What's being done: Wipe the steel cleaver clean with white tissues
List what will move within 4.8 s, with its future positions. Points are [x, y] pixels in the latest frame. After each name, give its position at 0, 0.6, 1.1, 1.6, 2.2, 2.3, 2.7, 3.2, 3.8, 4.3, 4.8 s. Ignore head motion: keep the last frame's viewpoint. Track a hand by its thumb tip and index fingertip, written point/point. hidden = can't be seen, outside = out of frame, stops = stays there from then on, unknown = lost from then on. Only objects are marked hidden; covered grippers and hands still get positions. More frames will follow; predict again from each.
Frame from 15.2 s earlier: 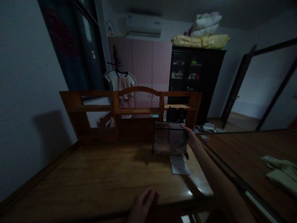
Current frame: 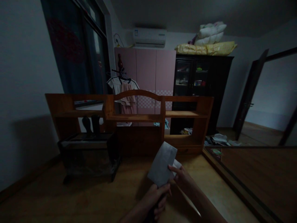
steel cleaver with black handle: [161, 170] [165, 173] [165, 174] [164, 175] [163, 176] [161, 178] [162, 176] [162, 175] [162, 178] [162, 173] [166, 166]
white tissue: [176, 165] [180, 164] [181, 165] [180, 157] [175, 157] [171, 158] [176, 155] [158, 167] [169, 157] [153, 170] [154, 172]
right hand: [170, 166]/[168, 162] [175, 164]/[172, 159] [174, 164]/[172, 160] [178, 160]/[183, 151] [172, 167]/[168, 157] [168, 171]/[162, 163] [171, 165]/[168, 154] [162, 178]/[156, 164] [167, 170]/[165, 156] [158, 185]/[151, 170] [173, 163]/[170, 160]

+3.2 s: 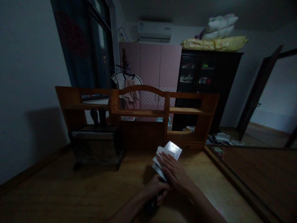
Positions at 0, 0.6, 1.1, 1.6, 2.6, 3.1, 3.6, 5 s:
steel cleaver with black handle: [165, 167] [164, 169] [164, 165] [169, 159] [169, 181] [168, 186] [169, 188] [161, 194]
white tissue: [161, 159] [172, 150] [156, 161] [157, 163] [160, 169] [161, 173] [166, 173] [162, 162]
left hand: [171, 188]/[168, 191] [173, 192]/[171, 192] [168, 185]/[168, 190] [169, 170]/[173, 187] [156, 162]/[154, 155] [156, 164]/[155, 153] [170, 182]/[174, 172] [165, 170]/[165, 156]
right hand: [165, 169]/[159, 157] [169, 162]/[168, 149] [160, 175]/[154, 161] [175, 157]/[172, 154] [169, 164]/[168, 164] [169, 161]/[165, 168] [173, 158]/[166, 161] [168, 159]/[158, 160]

